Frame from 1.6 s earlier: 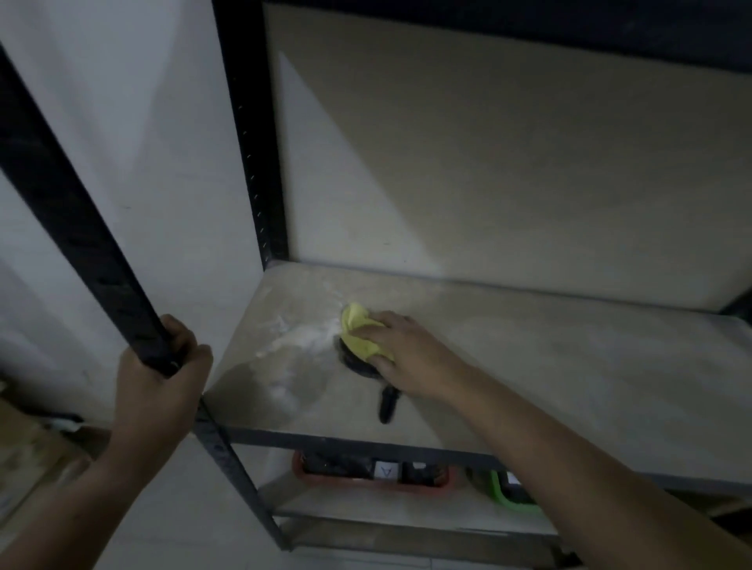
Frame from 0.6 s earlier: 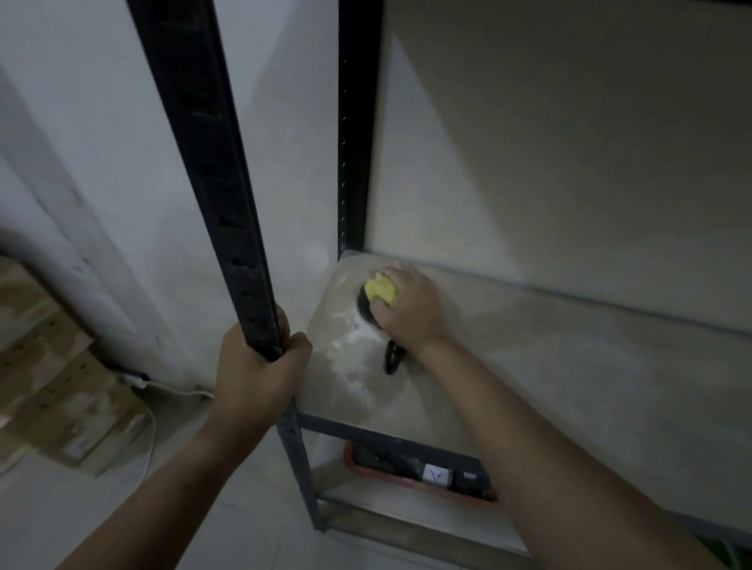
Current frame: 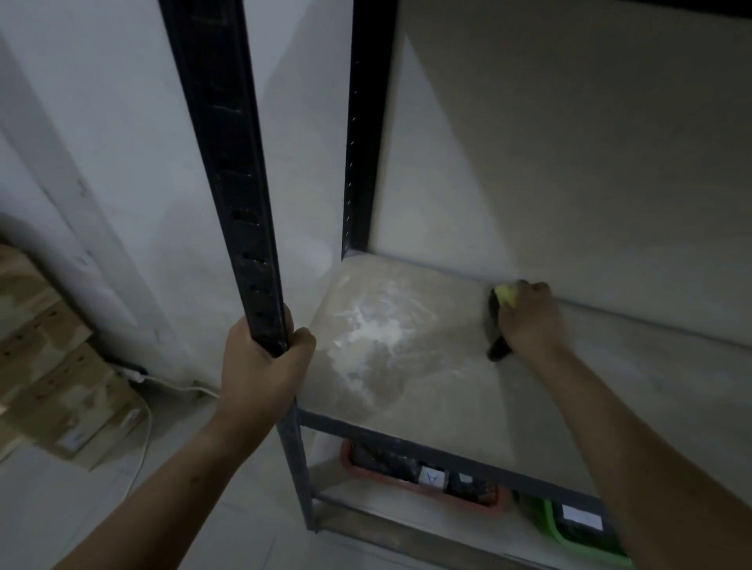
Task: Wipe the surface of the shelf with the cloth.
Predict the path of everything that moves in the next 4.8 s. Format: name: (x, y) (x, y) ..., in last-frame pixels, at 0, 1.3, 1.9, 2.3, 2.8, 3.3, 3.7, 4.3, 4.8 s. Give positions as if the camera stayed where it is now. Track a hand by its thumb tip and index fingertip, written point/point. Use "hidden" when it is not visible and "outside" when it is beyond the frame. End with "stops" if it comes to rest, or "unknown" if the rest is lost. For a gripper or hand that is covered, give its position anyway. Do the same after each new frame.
yellow cloth with dark trim: (503, 308) (419, 271) (355, 290) (419, 375) (341, 285) (364, 329) (398, 356) (354, 262) (323, 299)
right hand: (508, 302)/(517, 295) (418, 257)/(420, 245) (357, 281)/(352, 264) (411, 399)/(410, 345) (338, 293)/(346, 283) (367, 347)/(357, 325) (408, 371)/(383, 343) (366, 268)/(361, 252) (343, 302)/(322, 286)

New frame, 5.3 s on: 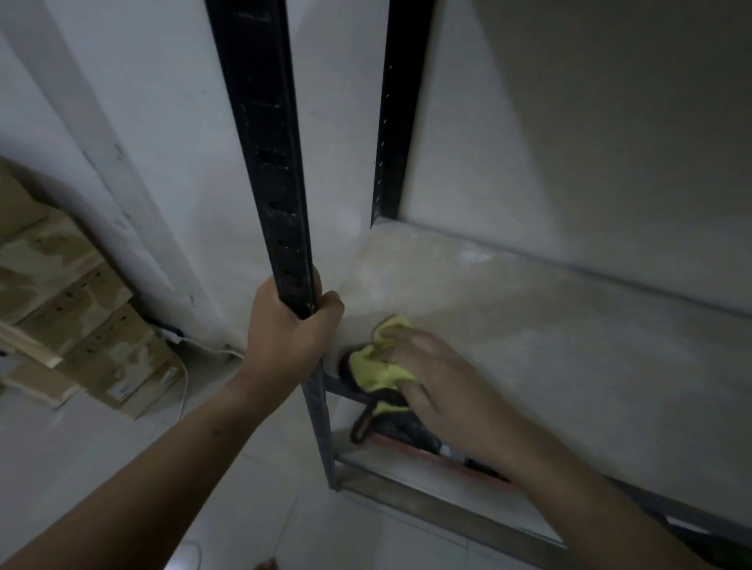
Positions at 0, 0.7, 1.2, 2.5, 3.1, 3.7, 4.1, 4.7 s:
yellow cloth with dark trim: (376, 368) (442, 336) (389, 372) (536, 258) (511, 289) (627, 340) (449, 328) (438, 254)
right hand: (408, 385)/(375, 358) (463, 354)/(450, 311) (406, 379)/(386, 355) (535, 268)/(549, 244) (519, 298)/(514, 286) (641, 350)/(640, 321) (440, 340)/(451, 303) (442, 258)/(450, 247)

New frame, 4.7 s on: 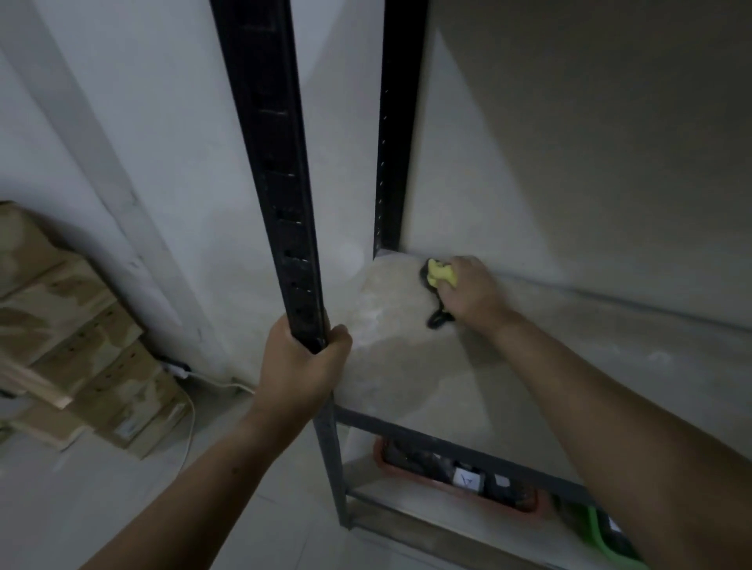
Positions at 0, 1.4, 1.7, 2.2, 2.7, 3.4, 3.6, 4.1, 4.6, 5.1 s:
yellow cloth with dark trim: (439, 282) (386, 390) (567, 358) (458, 289) (443, 402) (412, 271) (374, 281) (563, 341) (413, 408) (718, 373)
left hand: (340, 327)/(318, 346) (336, 331)/(325, 347) (338, 333)/(328, 347) (332, 331)/(323, 349) (341, 329)/(318, 344) (343, 334)/(333, 346) (339, 334)/(322, 347) (332, 331)/(323, 346) (340, 334)/(328, 347) (344, 332)/(333, 343)
right hand: (443, 286)/(450, 275) (394, 414)/(377, 381) (583, 362)/(568, 325) (458, 298)/(456, 281) (477, 423)/(434, 405) (411, 275)/(407, 268) (382, 291)/(377, 286) (583, 353)/(561, 315) (428, 438)/(400, 406) (731, 375)/(731, 360)

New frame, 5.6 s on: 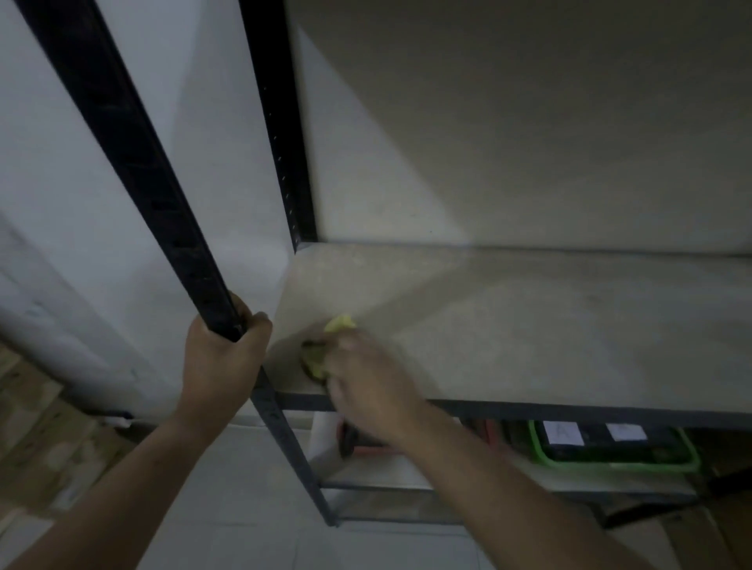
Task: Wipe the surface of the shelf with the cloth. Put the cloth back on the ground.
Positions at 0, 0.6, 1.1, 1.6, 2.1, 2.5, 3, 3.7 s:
yellow cloth with dark trim: (321, 354) (427, 470) outside outside outside outside outside outside
left hand: (262, 317)/(249, 335) (335, 466)/(323, 452) outside outside outside outside outside outside
right hand: (340, 375)/(326, 364) (492, 399)/(398, 419) outside outside outside outside outside outside

